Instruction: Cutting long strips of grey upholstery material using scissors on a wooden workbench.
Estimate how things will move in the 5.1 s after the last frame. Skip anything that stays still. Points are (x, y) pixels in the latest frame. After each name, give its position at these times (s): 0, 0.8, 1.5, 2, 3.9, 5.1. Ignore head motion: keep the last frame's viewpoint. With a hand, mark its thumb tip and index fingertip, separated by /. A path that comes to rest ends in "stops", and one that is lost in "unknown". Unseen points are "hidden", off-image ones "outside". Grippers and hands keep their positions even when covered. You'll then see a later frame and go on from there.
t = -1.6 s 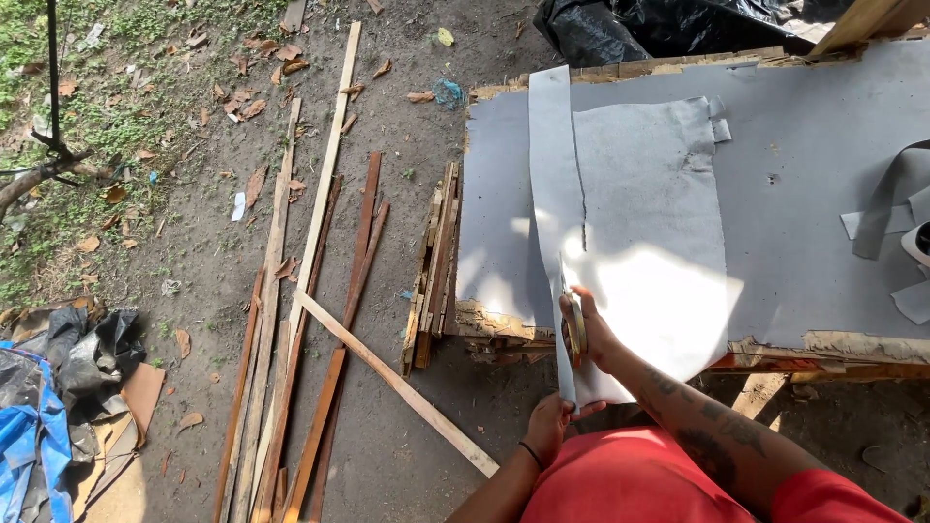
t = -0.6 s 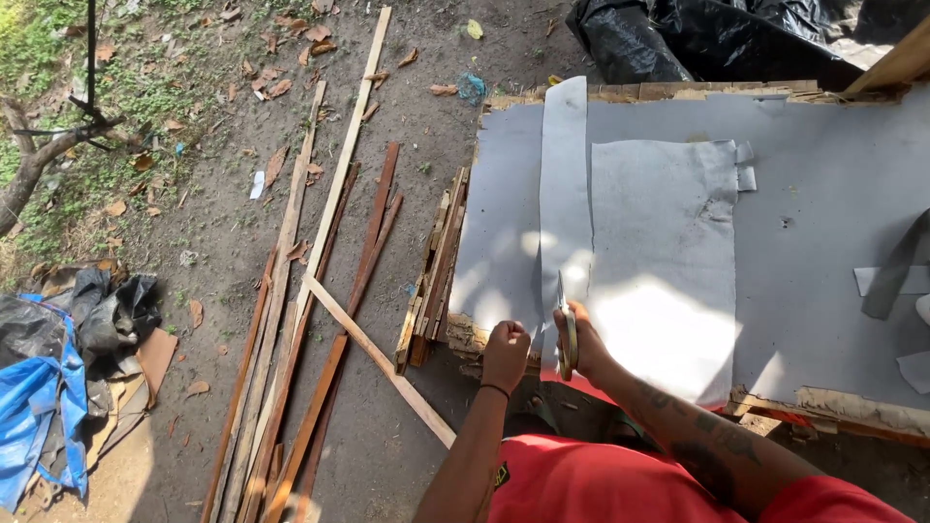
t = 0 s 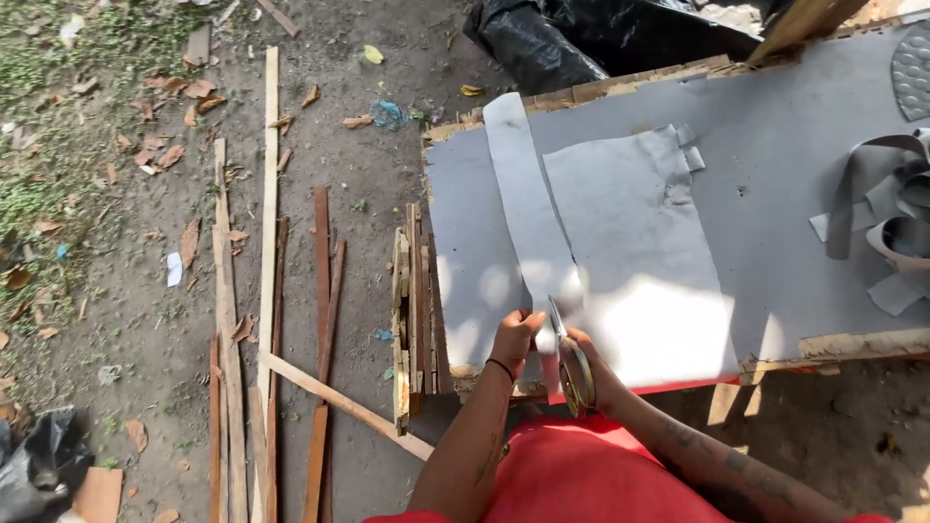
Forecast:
large brass-handled scissors: (568, 353) (559, 331) (543, 290) (534, 254) (517, 159) (545, 118)
left hand: (548, 313)/(542, 322) (537, 331)/(532, 331) (534, 339)/(526, 342) (534, 344)/(545, 332) unknown
right hand: (574, 333)/(562, 328) (544, 313)/(545, 322) (535, 276)/(540, 266) (531, 237)/(533, 237) (511, 138)/(512, 142) (532, 127)/(539, 99)

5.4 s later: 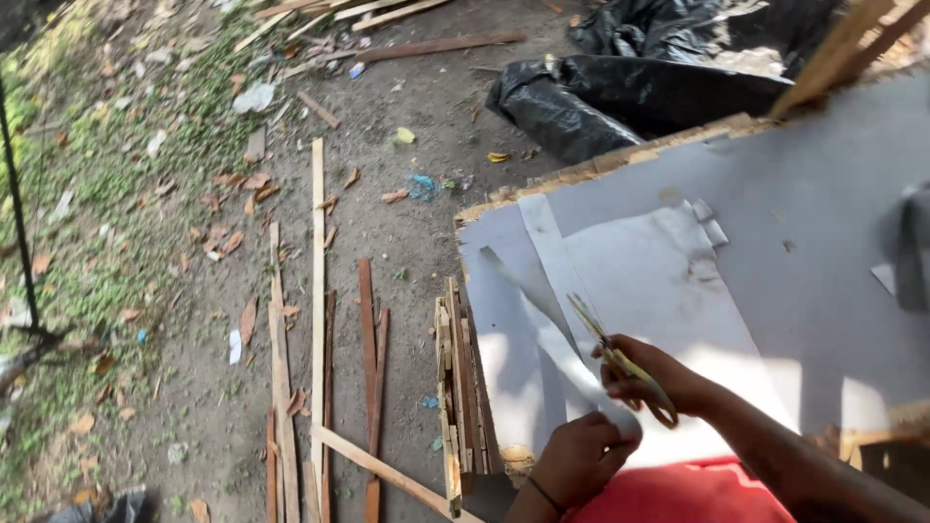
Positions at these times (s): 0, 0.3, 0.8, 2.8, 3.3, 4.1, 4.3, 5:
large brass-handled scissors: (616, 359) (741, 426) outside outside outside outside outside (724, 477)
grey upholstery sheet: (661, 327) (661, 327) (661, 327) (686, 277) (713, 277) (695, 264) (696, 274) (696, 281)
grey upholstery strip: (559, 349) (596, 462) outside hidden hidden hidden hidden hidden
left hand: (630, 448)/(637, 443) (719, 508)/(717, 495) (734, 502)/(733, 494) (672, 324)/(659, 299) (699, 420)/(682, 391) (692, 430)/(687, 429) (697, 435)/(693, 434) (690, 435)/(672, 420)
right hand: (608, 392)/(595, 358) (718, 496)/(709, 436) outside (914, 498)/(927, 476) outside outside outside/(746, 517) (700, 467)/(703, 471)

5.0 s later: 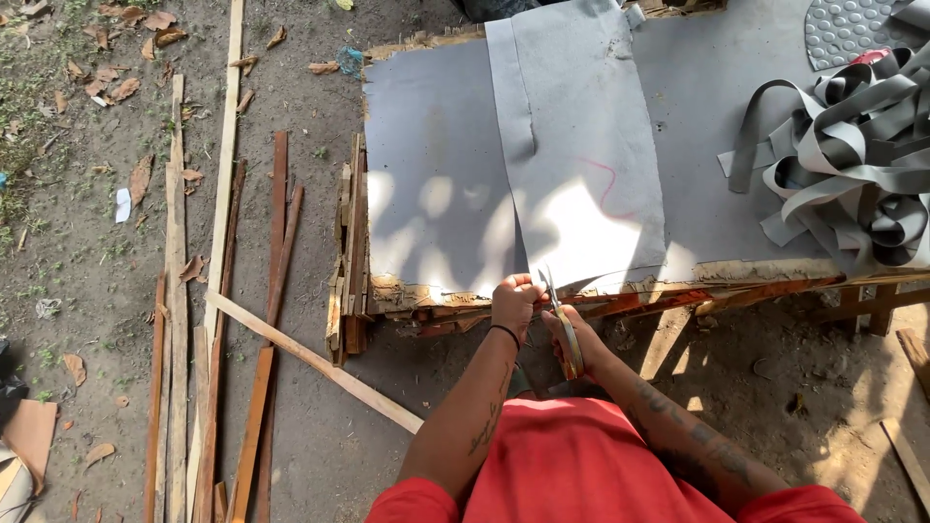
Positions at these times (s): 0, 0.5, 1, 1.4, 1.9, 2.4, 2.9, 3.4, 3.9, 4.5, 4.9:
large brass-handled scissors: (562, 323) (573, 326) (568, 335) (555, 346) (534, 329) (520, 318) (513, 302) (514, 300) (507, 307) (490, 293) (486, 284)
grey upholstery sheet: (578, 148) (579, 149) (583, 171) (575, 191) (568, 213) (555, 227) (557, 234) (555, 202) (554, 202) (547, 196) (543, 202)
left hand: (543, 287)/(533, 278) (555, 281)/(549, 285) (545, 307)/(549, 313) (538, 339)/(537, 348) (526, 375)/(524, 382) (516, 386)/(529, 382) (514, 405)/(508, 409) (491, 381)/(487, 384) (487, 259)/(480, 266) (487, 286)/(490, 296) (483, 289)/(490, 300)
right hand: (544, 312)/(548, 320) (559, 319)/(559, 335) (552, 319)/(556, 330) (540, 326)/(542, 339) (524, 310)/(524, 325) (507, 296)/(512, 309) (499, 279)/(505, 288) (498, 284)/(504, 299) (489, 280)/(495, 303) (478, 279)/(483, 296) (476, 262)/(478, 282)

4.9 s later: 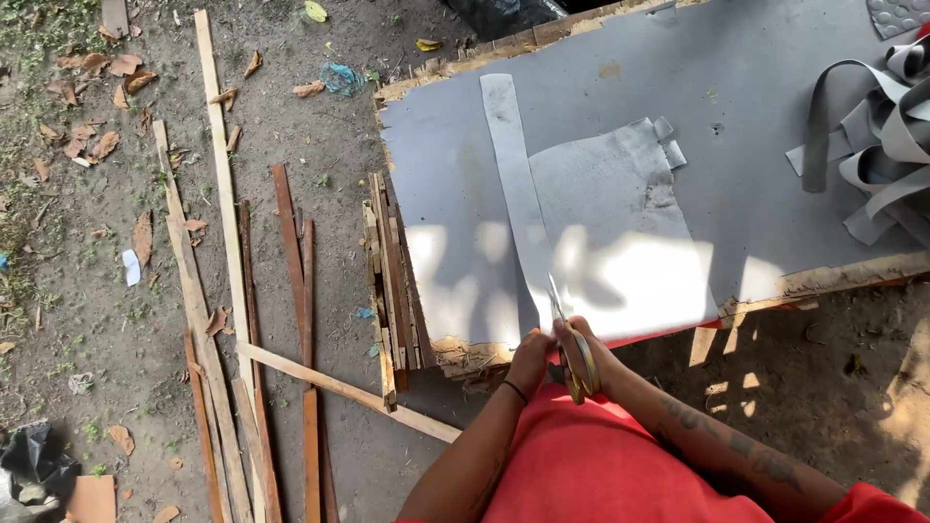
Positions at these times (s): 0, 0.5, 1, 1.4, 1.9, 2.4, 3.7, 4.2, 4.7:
large brass-handled scissors: (568, 341) (557, 309) (540, 278) (533, 267) (528, 245) (523, 218) (490, 135) (511, 87) (538, 316)
grey upholstery sheet: (610, 237) (609, 242) (603, 260) (604, 270) (609, 278) (612, 268) (605, 265) (622, 261) (622, 261)
grey upholstery strip: hidden hidden hidden hidden hidden (539, 322) (515, 271) (506, 262) (495, 251)
left hand: (557, 338)/(562, 343) (550, 356)/(545, 355) (536, 363)/(533, 367) (534, 373)/(532, 382) (543, 390)/(558, 380) (550, 391)/(556, 390) (548, 391)/(545, 392) unknown
right hand: (556, 322)/(556, 337) (543, 284)/(545, 301) (525, 258)/(528, 270) (518, 242)/(521, 259) (515, 218)/(517, 237) (507, 192)/(516, 214) (466, 104)/(479, 128) (494, 76)/(493, 92) (542, 332)/(537, 310)

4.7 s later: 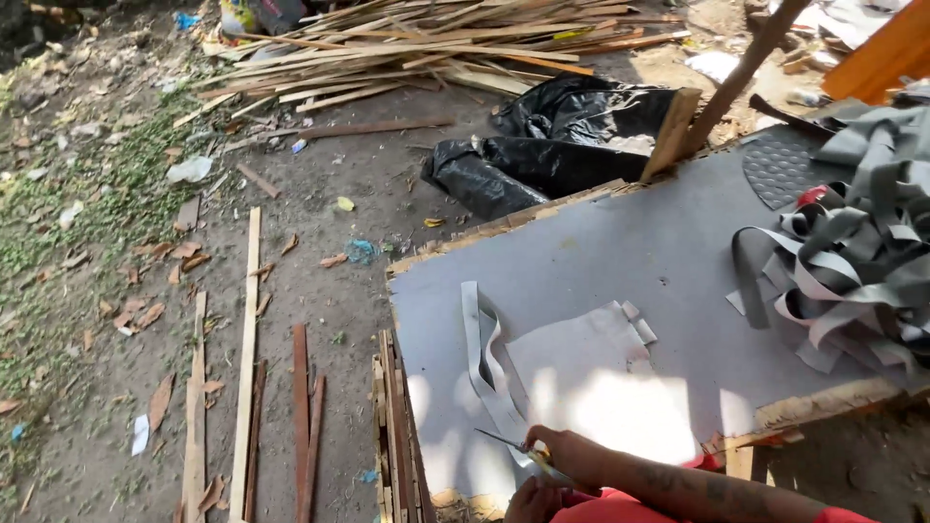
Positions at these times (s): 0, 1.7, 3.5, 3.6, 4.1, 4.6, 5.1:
large brass-handled scissors: (532, 455) outside hidden hidden (857, 475) (745, 466) (720, 499)
grey upholstery sheet: (599, 392) (626, 383) (580, 283) (580, 282) (624, 281) (621, 291) (613, 300)
grey upholstery strip: (491, 392) (801, 332) stops
left hand: (549, 478)/(560, 482) (590, 425)/(549, 414) (593, 365)/(576, 337) (602, 370)/(582, 339) (660, 401)/(638, 367) (621, 412)/(593, 388) (610, 415)/(599, 417)
right hand: (537, 471)/(531, 449) (922, 281)/outside unknown

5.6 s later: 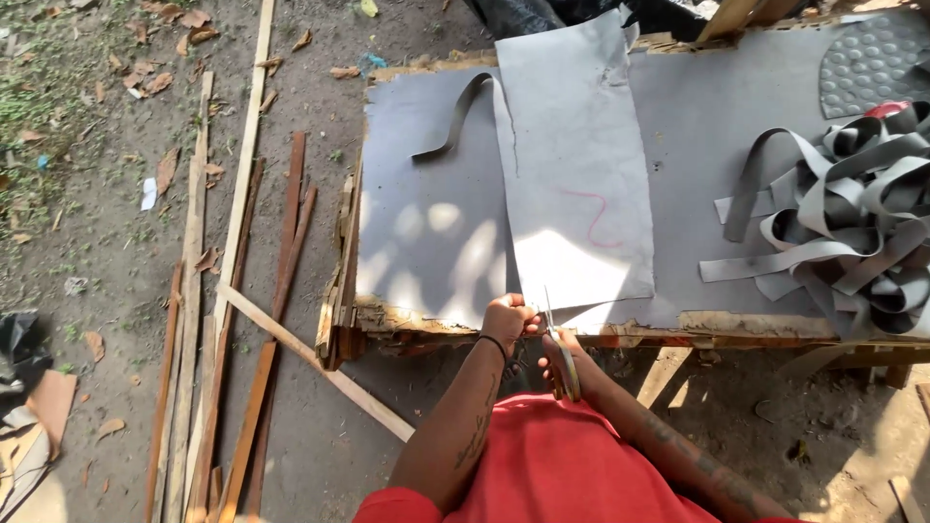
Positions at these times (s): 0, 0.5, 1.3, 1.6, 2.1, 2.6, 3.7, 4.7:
large brass-handled scissors: (557, 353) (551, 369) (534, 353) (524, 341) (520, 315) (514, 302) (513, 281) (602, 349)
grey upholstery sheet: (575, 171) (573, 185) (565, 195) (561, 204) (570, 220) (568, 233) (570, 239) (582, 216)
grey upholstery strip: (490, 80) (490, 80) (494, 133) (491, 158) (494, 197) (495, 208) (493, 227) (510, 272)
left hand: (533, 311)/(533, 304) (534, 312)/(533, 318) (511, 343)/(517, 349) (515, 360)/(515, 368) (513, 368)/(529, 350) (510, 386)/(523, 372) (507, 401)/(523, 386) (502, 325)/(548, 326)
right hand: (542, 335)/(542, 336) (538, 348)/(537, 354) (531, 332)/(525, 345) (519, 316)/(516, 336) (512, 291)/(509, 310) (504, 278)/(506, 294) (501, 264)/(506, 274) (593, 393)/(586, 363)

